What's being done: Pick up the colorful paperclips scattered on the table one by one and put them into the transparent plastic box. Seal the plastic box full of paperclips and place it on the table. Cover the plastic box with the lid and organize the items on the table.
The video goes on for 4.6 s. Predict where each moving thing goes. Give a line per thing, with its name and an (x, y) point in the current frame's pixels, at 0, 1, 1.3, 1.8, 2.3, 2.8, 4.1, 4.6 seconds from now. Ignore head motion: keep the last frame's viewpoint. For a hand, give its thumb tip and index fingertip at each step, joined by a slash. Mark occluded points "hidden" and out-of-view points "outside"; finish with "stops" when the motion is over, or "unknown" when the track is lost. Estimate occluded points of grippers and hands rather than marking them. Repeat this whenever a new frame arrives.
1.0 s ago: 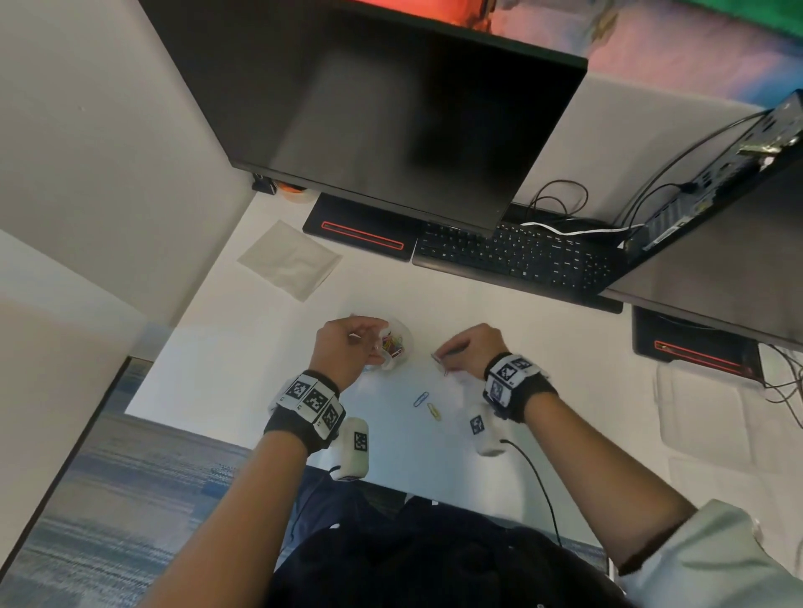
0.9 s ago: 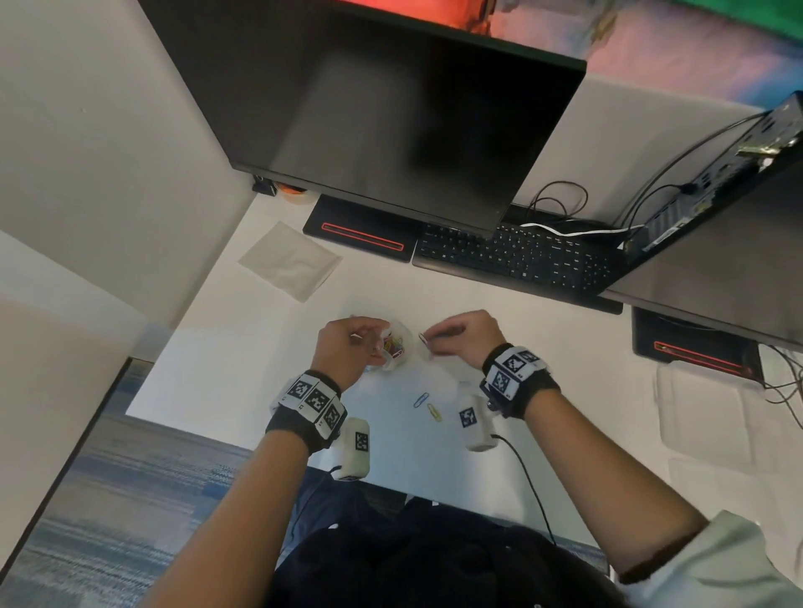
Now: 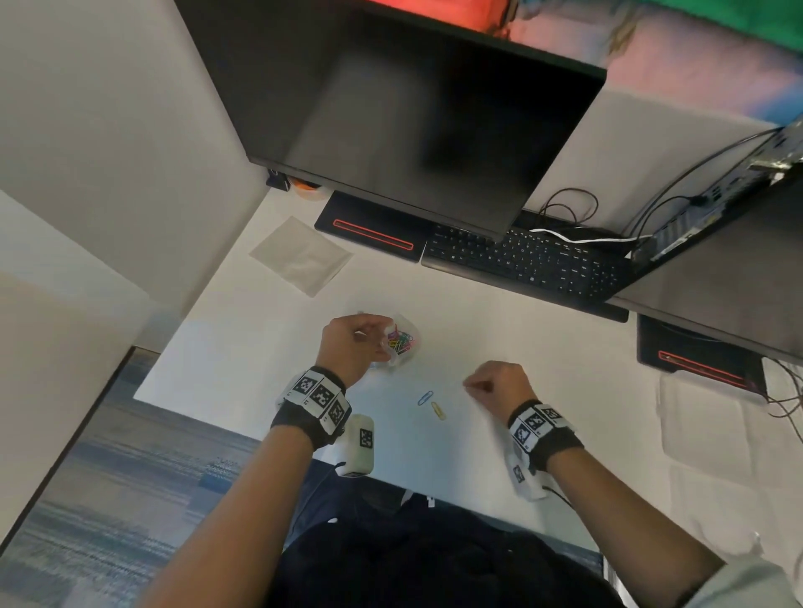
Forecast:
clear bag of colorful paperclips: (399, 342) (397, 348) (399, 346) (412, 353) (420, 335) (444, 344) (452, 319) (452, 319)
empty flat plastic bag: (301, 256) (301, 256) (301, 256) (301, 256) (301, 256) (301, 256) (383, 287) (583, 367)
transparent plastic box: (708, 426) (708, 426) (708, 426) (708, 426) (708, 426) (708, 426) (640, 400) (579, 391)
transparent lid with round ring: (724, 516) (724, 516) (724, 516) (724, 516) (724, 516) (724, 516) (724, 516) (715, 497)
left hand: (380, 331)/(390, 326) (374, 334)/(386, 329) (379, 334)/(391, 331) (409, 322)/(420, 321) (415, 301)/(417, 286) (459, 317)/(454, 320) (381, 279)/(374, 277) (557, 378)/(571, 373)
right hand: (469, 391)/(465, 389) (443, 412)/(444, 414) (452, 419)/(455, 420) (427, 329)/(426, 335) (441, 332)/(439, 330) (463, 331)/(462, 336) (601, 421)/(610, 381) (724, 500)/(753, 479)

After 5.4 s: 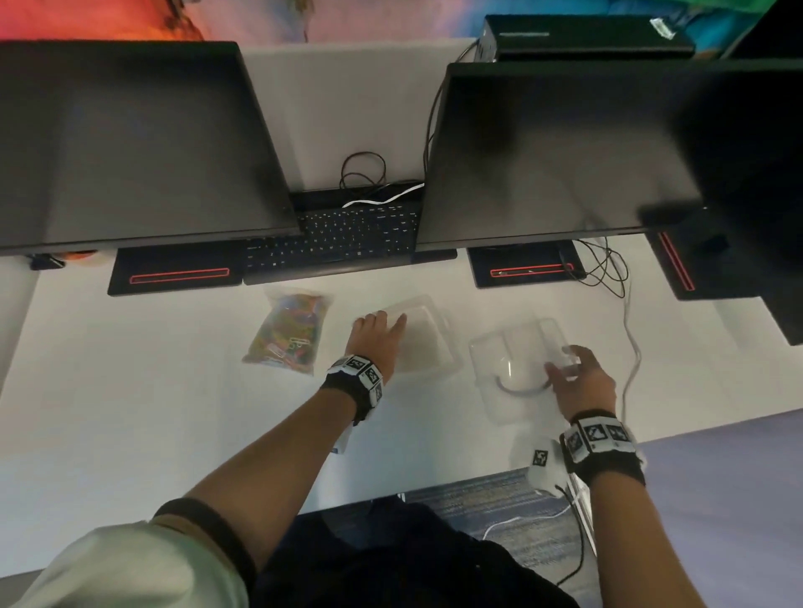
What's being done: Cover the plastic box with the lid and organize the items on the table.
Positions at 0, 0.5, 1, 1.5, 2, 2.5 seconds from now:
transparent plastic box: (415, 341) (394, 335) (394, 335) (405, 344) (401, 343) (393, 346)
transparent lid with round ring: (523, 369) (400, 322) (401, 326) (406, 339) (401, 338) (392, 342)
left hand: (389, 347)/(402, 311) (333, 326)/(336, 317) (385, 360)/(360, 333) (373, 365)/(360, 352) (361, 353)/(346, 341) (358, 347)/(347, 347)
right hand: (547, 363)/(565, 351) (437, 312)/(442, 296) (441, 320)/(448, 304) (441, 335)/(449, 323) (444, 336)/(443, 313) (435, 342)/(442, 333)

